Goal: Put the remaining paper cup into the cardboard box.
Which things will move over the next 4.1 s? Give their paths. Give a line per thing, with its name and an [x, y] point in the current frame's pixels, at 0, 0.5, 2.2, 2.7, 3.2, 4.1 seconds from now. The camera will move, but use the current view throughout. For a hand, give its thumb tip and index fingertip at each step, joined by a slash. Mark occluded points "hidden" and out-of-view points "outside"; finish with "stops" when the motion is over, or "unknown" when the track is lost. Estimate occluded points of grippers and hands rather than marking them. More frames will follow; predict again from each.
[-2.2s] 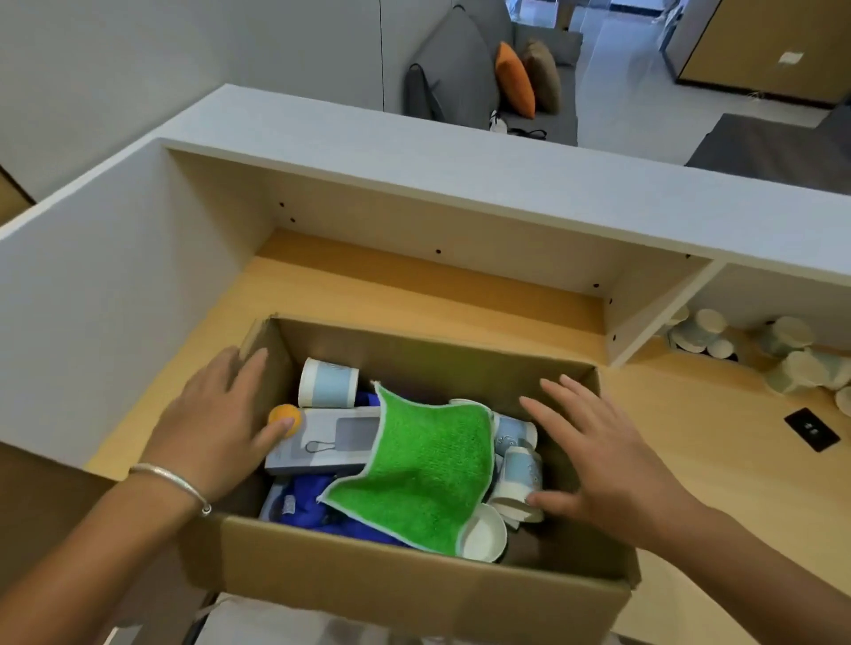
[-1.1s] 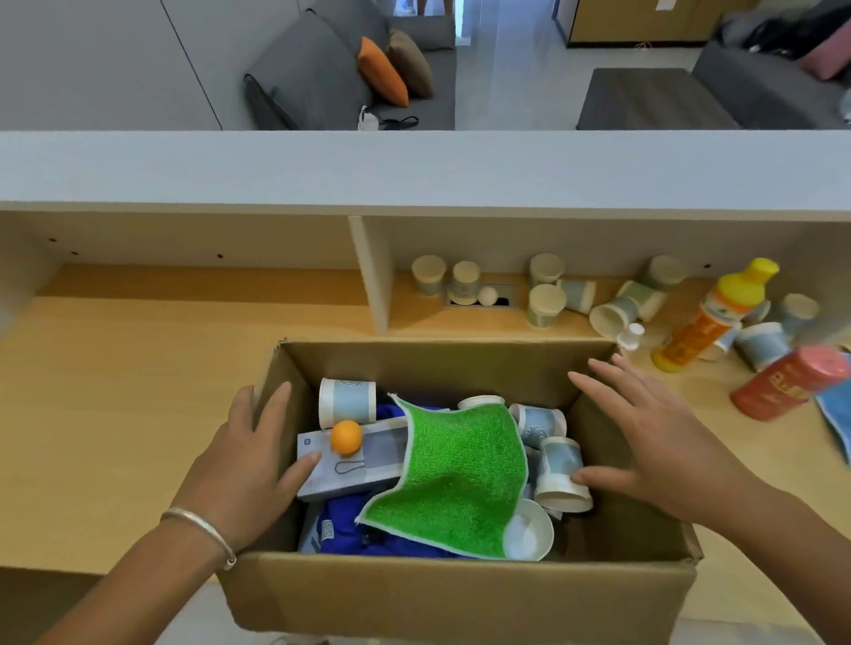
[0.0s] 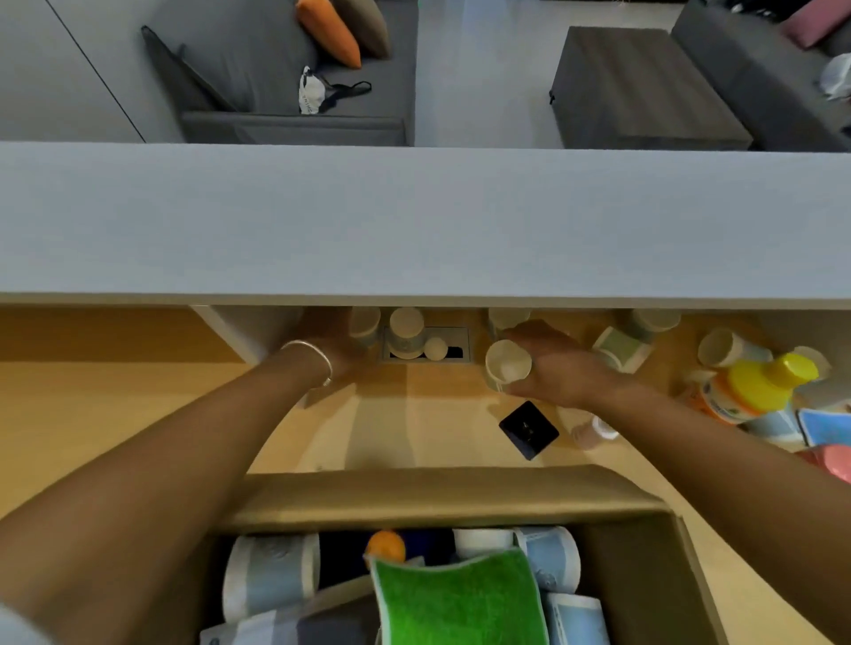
blue and white paper cup: [363, 323] [364, 322] [342, 638] stops
green and white paper cup: [507, 363] [505, 367] [573, 569] stops
blue and white paper cup: [406, 331] [406, 331] [406, 331] [412, 329] [401, 346] outside
blue and white paper cup: [508, 318] [508, 318] [508, 318] [508, 318] [496, 336] [574, 643]
left hand: [380, 344]/[360, 312] [378, 335]/[361, 318] [418, 365]/[408, 321] [427, 342]/[408, 321] [424, 354]/[406, 336] outside
right hand: [503, 387]/[499, 330] [502, 385]/[493, 332] [518, 376]/[534, 322] unknown

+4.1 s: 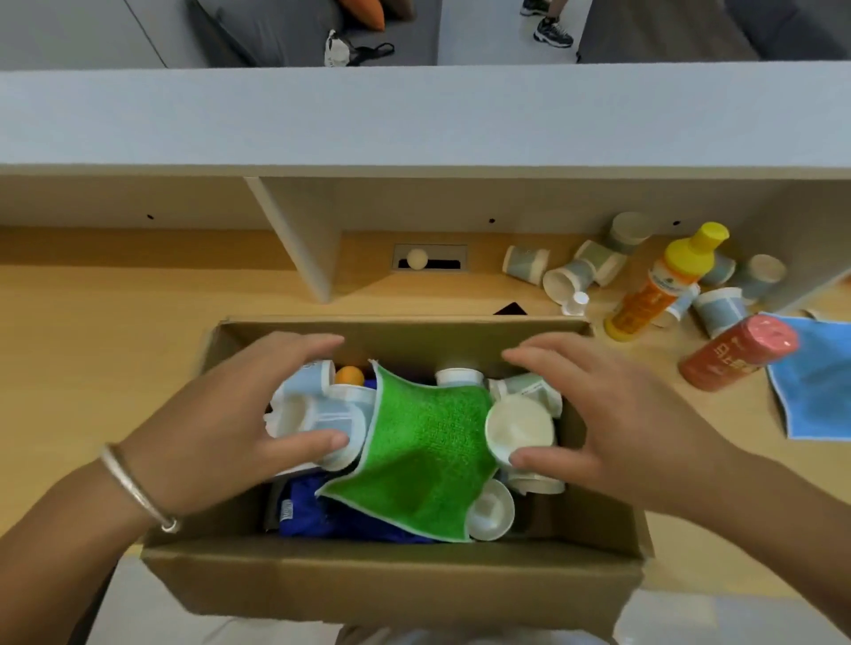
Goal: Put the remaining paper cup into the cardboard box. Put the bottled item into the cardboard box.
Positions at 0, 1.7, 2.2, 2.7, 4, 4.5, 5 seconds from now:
small pink bottle with white cap: [574, 306] [557, 321] [594, 303] [612, 280] [546, 441] stops
small white ball: [416, 259] hidden hidden [391, 280] [282, 500] stops
blue and white paper cup: [319, 430] [270, 492] stops
blue and white paper cup: [519, 430] [499, 504] stops
left hand: [345, 448]/[352, 336] [406, 268]/[424, 263] unknown
right hand: [512, 459]/[501, 351] [563, 315]/[552, 301] [586, 303]/[589, 281] [598, 275]/[604, 252] [690, 433]/[696, 369] [784, 365]/[782, 304] [752, 362]/[736, 311]

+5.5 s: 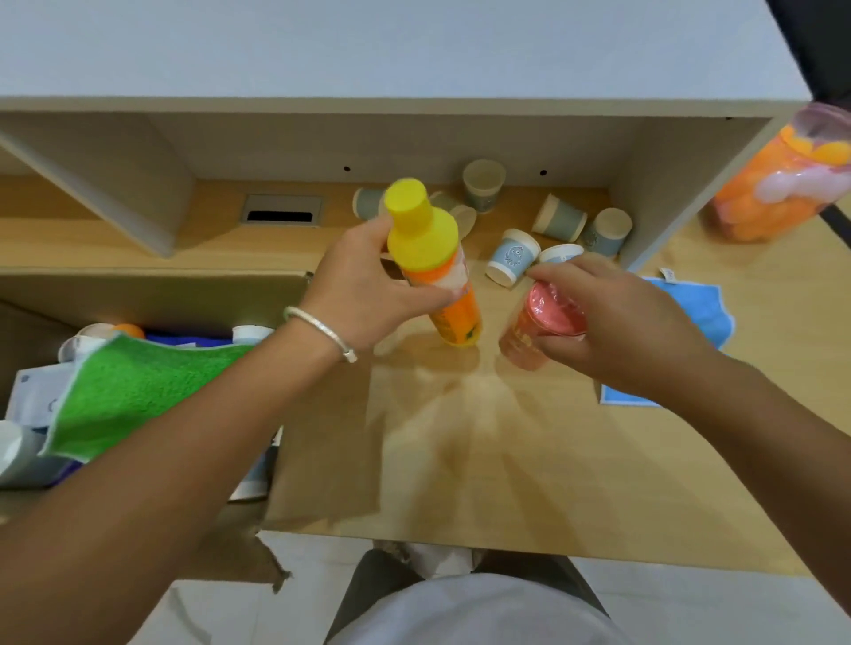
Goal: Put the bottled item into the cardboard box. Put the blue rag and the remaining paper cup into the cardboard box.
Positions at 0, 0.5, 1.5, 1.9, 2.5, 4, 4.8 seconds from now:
yellow and orange bottle: [433, 266] [47, 322] [83, 388] stops
red canister: [541, 323] [318, 311] [171, 376] stops
blue rag: [685, 326] [685, 326] [685, 326] [685, 326] [685, 326] [527, 320] [238, 429]
blue and white paper cup: [512, 258] [512, 258] [512, 258] [512, 258] [512, 258] [387, 233] [70, 456]
left hand: [466, 287]/[448, 246] outside outside [119, 363]/[66, 276] [551, 285]/[519, 212] [359, 287]/[352, 199] outside
right hand: [535, 343]/[530, 272] [185, 373]/[207, 203] [56, 409]/[67, 299] [231, 384]/[241, 291] [648, 362]/[657, 301] [531, 312]/[497, 297] [43, 404]/[41, 324]

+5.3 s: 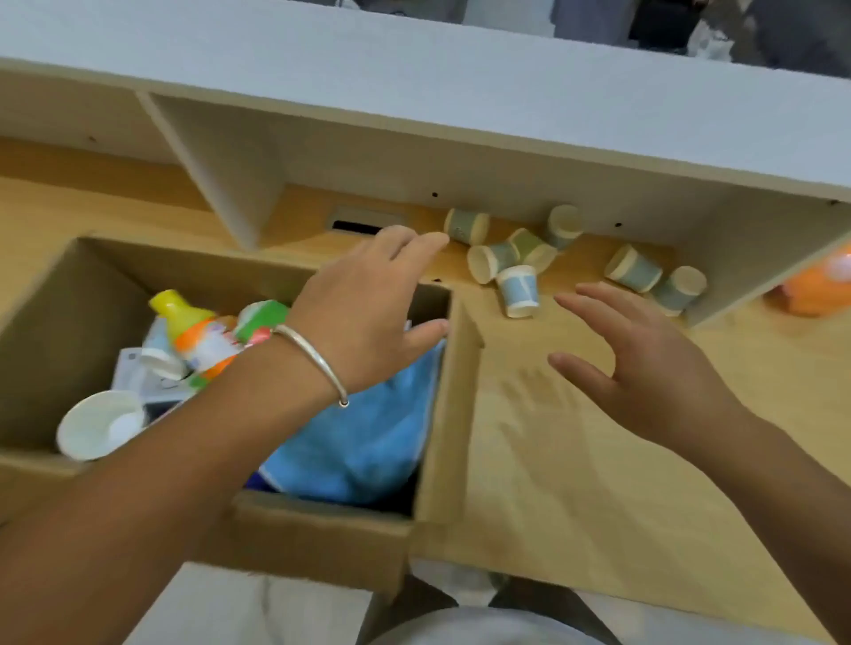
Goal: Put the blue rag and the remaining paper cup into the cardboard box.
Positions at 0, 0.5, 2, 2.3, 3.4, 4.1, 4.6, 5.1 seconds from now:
blue and white paper cup: [517, 290] hidden [317, 257] [162, 311] hidden hidden hidden [124, 414]
blue and white paper cup: [679, 289] [679, 289] [481, 256] [345, 289] hidden hidden [397, 344] [397, 344]
blue and white paper cup: [491, 261] [491, 261] [491, 261] [491, 261] [491, 261] [504, 269] [490, 228] [259, 259]
blue and white paper cup: [633, 269] [633, 269] [633, 269] [633, 269] [633, 269] [621, 269] [594, 263] [369, 275]
left hand: [450, 317]/[445, 229] [574, 300]/[579, 255] [327, 292]/[335, 190] [187, 343]/[182, 240] [548, 274]/[544, 231] [507, 274]/[501, 246] [497, 244]/[497, 190] [245, 296]/[221, 188]
right hand: [554, 358]/[557, 294] [681, 320]/[691, 270] [475, 272]/[485, 199] [325, 313]/[325, 227] [656, 293]/[676, 252] [638, 282]/[639, 237] [595, 290]/[614, 219] [349, 321]/[357, 208]

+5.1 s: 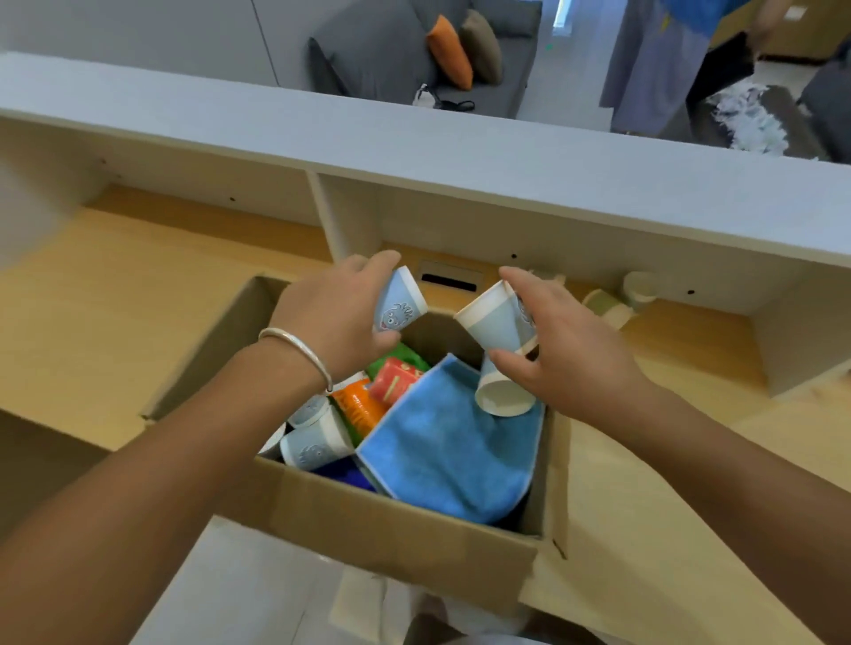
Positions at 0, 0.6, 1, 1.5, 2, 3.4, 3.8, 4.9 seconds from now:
blue and white paper cup: [398, 301] [355, 338] stops
blue and white paper cup: [496, 319] [453, 353] stops
blue and white paper cup: [543, 285] [543, 285] [543, 285] [542, 301] [540, 316] [330, 441] stops
blue and white paper cup: [638, 290] [638, 290] [638, 290] [638, 290] [647, 305] [425, 467] stops
green and white paper cup: [608, 309] [608, 309] [608, 309] [608, 309] [608, 309] [608, 309] [608, 309] [609, 337]
left hand: [403, 328]/[399, 246] [505, 301]/[506, 235] [577, 305]/[583, 269] unknown
right hand: [487, 354]/[505, 266] [580, 346]/[598, 283] [680, 329]/[689, 288] unknown

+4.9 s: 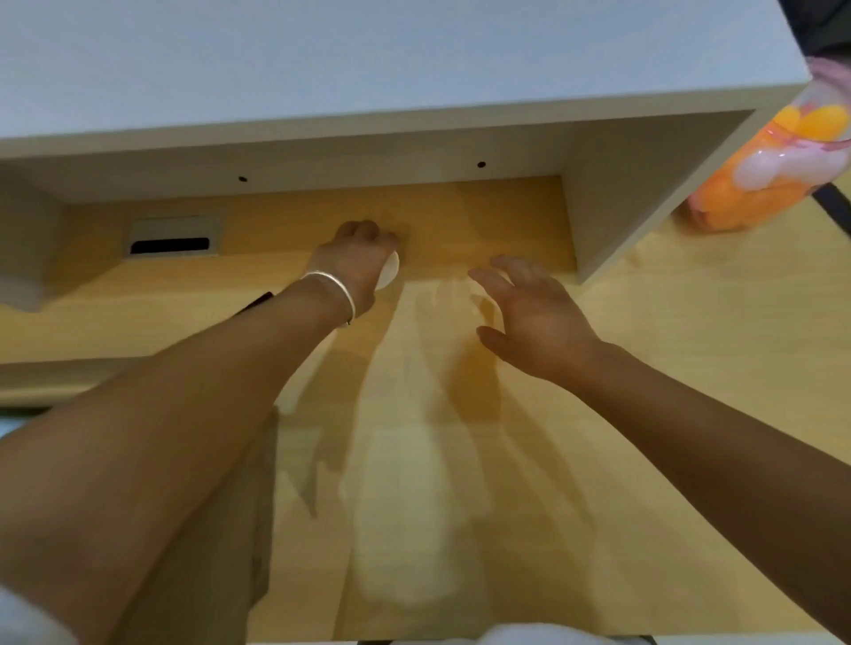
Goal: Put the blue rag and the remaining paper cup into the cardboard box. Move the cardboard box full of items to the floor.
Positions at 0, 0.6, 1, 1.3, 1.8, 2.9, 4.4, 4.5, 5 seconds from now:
cardboard box: [93, 505] [93, 505] [93, 505] [93, 505] [75, 501] [371, 528] outside outside outside
green and white paper cup: [383, 266] outside outside stops
left hand: [354, 295]/[387, 245] outside outside outside outside outside outside outside outside
right hand: [479, 328]/[474, 268] [175, 451]/[141, 349] [13, 588]/outside [65, 579]/[13, 477] [163, 576]/[104, 479] [611, 643]/[545, 531] outside outside outside

